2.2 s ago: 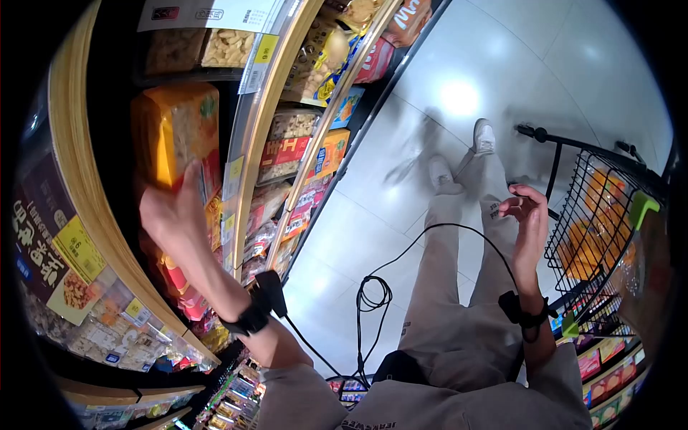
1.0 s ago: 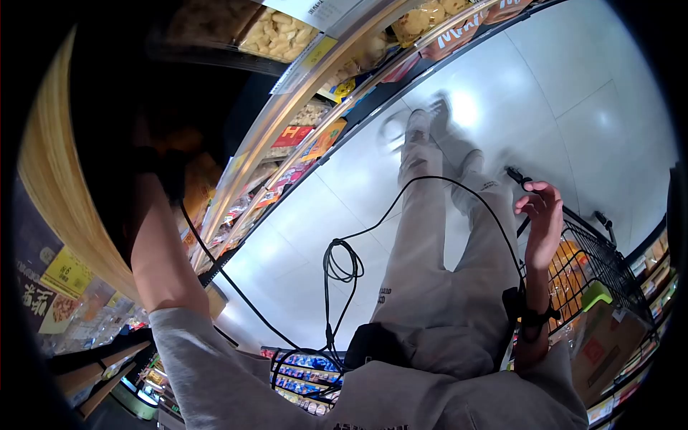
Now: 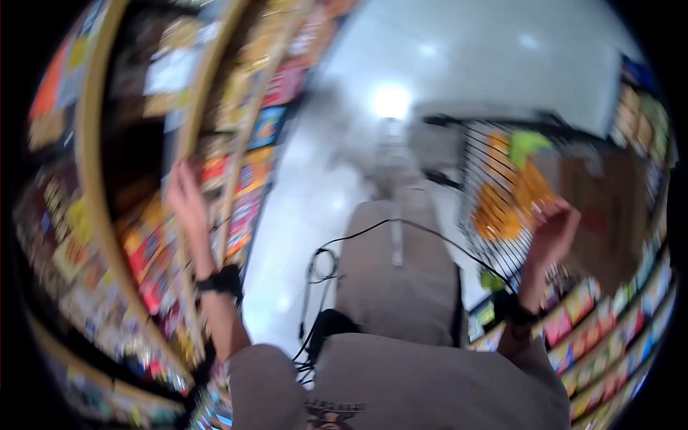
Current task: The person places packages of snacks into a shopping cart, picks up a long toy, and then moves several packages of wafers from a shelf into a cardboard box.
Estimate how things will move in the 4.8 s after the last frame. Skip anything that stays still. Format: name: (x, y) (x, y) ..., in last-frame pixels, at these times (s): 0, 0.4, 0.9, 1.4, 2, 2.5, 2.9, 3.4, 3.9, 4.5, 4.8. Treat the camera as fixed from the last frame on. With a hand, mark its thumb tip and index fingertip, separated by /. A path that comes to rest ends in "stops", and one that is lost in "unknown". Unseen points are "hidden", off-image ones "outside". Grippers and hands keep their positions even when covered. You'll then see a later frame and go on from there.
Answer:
orange sachima snack package: (533, 187) (533, 187) (533, 187) (527, 177) (531, 181) (570, 241) (391, 332) (334, 289) (311, 229) (143, 184) (136, 159)
clear plastic bag: (532, 183) (532, 183) (532, 183) (520, 180) (533, 203) stops
left hand: (184, 161)/(191, 159) (272, 242)/(272, 239) (304, 295)/(305, 293) (341, 327)/(341, 323) (345, 322)/(346, 319) (336, 298)/(337, 287) (325, 377)/(351, 343) (307, 391)/(277, 355) (314, 280)/(287, 232) (152, 191)/(130, 204) (138, 156)/(120, 158)
right hand: (576, 210)/(558, 202) (553, 266)/(551, 259) (528, 210)/(527, 206) (539, 191)/(543, 189) (556, 213)/(564, 206) (582, 312)/(594, 285) (422, 419)/outside (343, 422)/(343, 367) (332, 250)/(289, 247) (334, 200)/(331, 175) (338, 188)/(337, 171)

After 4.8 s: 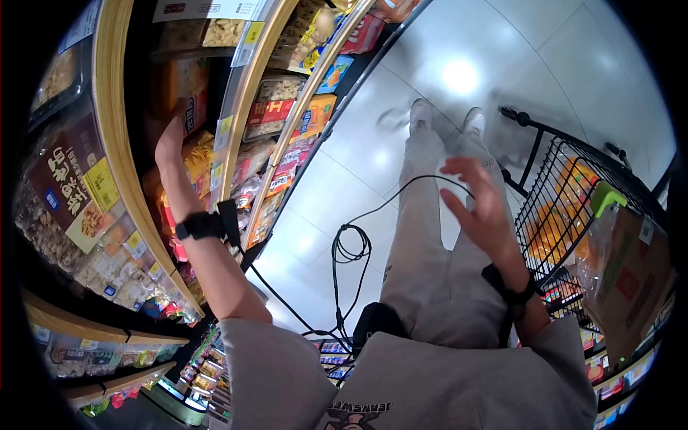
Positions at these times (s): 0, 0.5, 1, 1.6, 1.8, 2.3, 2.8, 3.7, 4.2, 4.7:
orange sachima snack package: (577, 228) (577, 228) (577, 228) (577, 228) (577, 228) (577, 228) (579, 240) (577, 338) (480, 339) (341, 286)
clear plastic bag: (586, 240) (586, 240) (586, 240) (586, 240) (586, 240) (587, 242) (582, 226) stops
left hand: (184, 94)/(160, 94) (186, 76)/(167, 63) (196, 83)/(183, 73) (493, 256)/(505, 243) (550, 350)/(557, 347) (585, 250)/(588, 243) (577, 255)/(593, 254) (561, 370)/(584, 356) (446, 386)/(461, 357) (291, 327)/(252, 289)
right hand: (446, 189)/(449, 170) (465, 136)/(468, 122) (483, 126)/(482, 115) (549, 289)/(552, 279) (534, 351)/(538, 344) (517, 374)/(517, 371) (516, 364)/(516, 360) (546, 375)/(558, 368) (484, 382)/(510, 364) (360, 369)/(379, 343)

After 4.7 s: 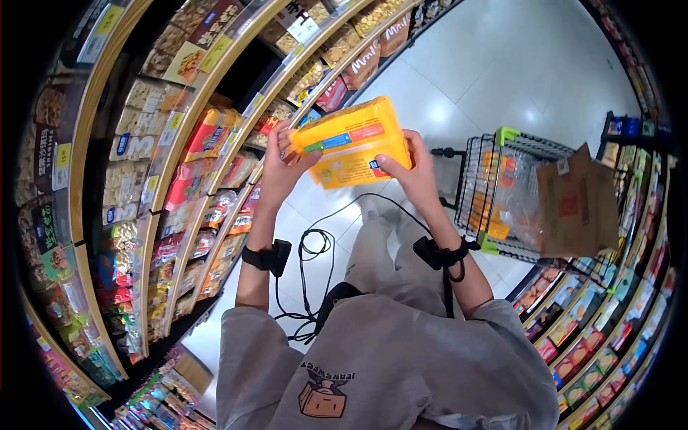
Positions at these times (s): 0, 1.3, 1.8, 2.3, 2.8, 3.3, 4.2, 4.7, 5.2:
orange sachima snack package: (349, 143) (280, 99) (241, 66) (229, 65) hidden hidden hidden hidden hidden
left hand: (319, 153)/(302, 118) (281, 91)/(260, 75) (248, 67)/(227, 54) (234, 50)/(218, 40) (228, 61)/(214, 49) (237, 58)/(222, 49) (518, 231)/(520, 232) (509, 209)/(508, 202) (503, 180)/(507, 164)
right hand: (377, 155)/(384, 138) (341, 97)/(336, 78) (373, 92)/(367, 90) (375, 85)/(367, 81) (372, 87)/(365, 83) (385, 85)/(379, 82) (514, 267)/(512, 263) (529, 305)/(528, 301) (517, 292)/(516, 288)

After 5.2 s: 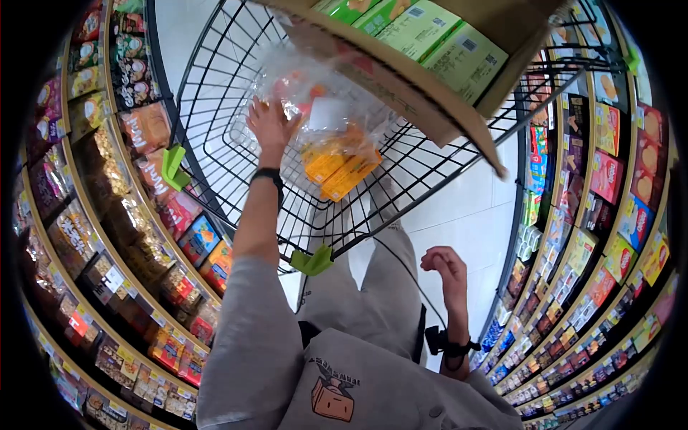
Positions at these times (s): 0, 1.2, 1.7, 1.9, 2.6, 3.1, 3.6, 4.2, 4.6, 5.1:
orange sachima snack package: (292, 97) (213, 333) (187, 341) (159, 337) (127, 330) (133, 332) hidden hidden hidden hidden
clear plastic bag: (317, 102) (304, 119) stops
left hand: (297, 112)/(275, 96) (233, 361)/(180, 322) (199, 357)/(184, 337) (172, 349)/(173, 336) (135, 342)/(131, 333) (131, 339)/(130, 334) (134, 335)/(133, 340) (130, 339)/(128, 343) (133, 339)/(132, 345) (124, 324)/(122, 330)
right hand: (436, 254)/(429, 250) (265, 312)/(264, 280) (172, 345)/(163, 321) (157, 350)/(148, 324) (150, 319)/(142, 310) (151, 278)/(152, 276) (141, 264)/(143, 264) (127, 243)/(131, 245) (131, 236)/(135, 239) (126, 240)/(129, 242)

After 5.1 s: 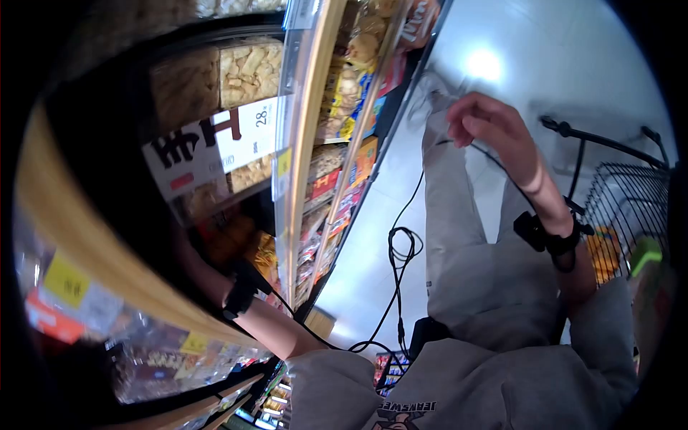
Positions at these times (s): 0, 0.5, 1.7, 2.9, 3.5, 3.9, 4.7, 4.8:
orange sachima snack package: (601, 243) (601, 243) (596, 244) (609, 368) outside outside (241, 266) (239, 237)
left hand: (173, 214)/(156, 216) (286, 324)/(274, 313) (593, 246)/(600, 227) (604, 384)/(622, 358) outside outside/(374, 424) (250, 281)/(222, 277) (248, 260)/(238, 257)
right hand: (468, 117)/(453, 121) (574, 306)/(568, 303) (592, 370)/(589, 370) (598, 390)/(594, 386) outside outside/(471, 420) unknown

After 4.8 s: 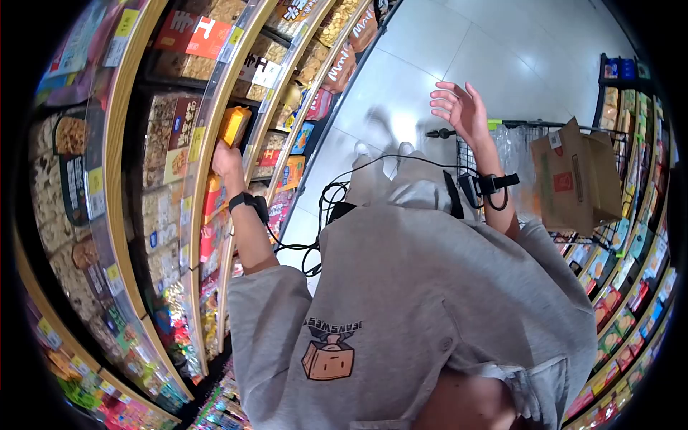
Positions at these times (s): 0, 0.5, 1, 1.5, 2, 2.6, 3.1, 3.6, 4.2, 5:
orange sachima snack package: (495, 208) (495, 208) (495, 208) (495, 208) (498, 208) (496, 200) (549, 234) (255, 138) (240, 125) (242, 124)
left hand: (233, 143)/(225, 144) (239, 127)/(236, 130) (239, 129)/(238, 129) (399, 153)/(405, 145) (495, 216)/(498, 194) (497, 204)/(501, 193) (534, 248)/(547, 224) (261, 150)/(242, 140) (242, 134)/(231, 131) (248, 131)/(243, 138)
right hand: (467, 80)/(437, 84) (446, 89)/(423, 92) (479, 146)/(463, 142) (526, 268)/(523, 265) (501, 327)/(500, 326) (504, 313)/(502, 310) (523, 282)/(519, 280) (508, 258)/(501, 258) (489, 258)/(483, 256) (498, 264)/(490, 261)

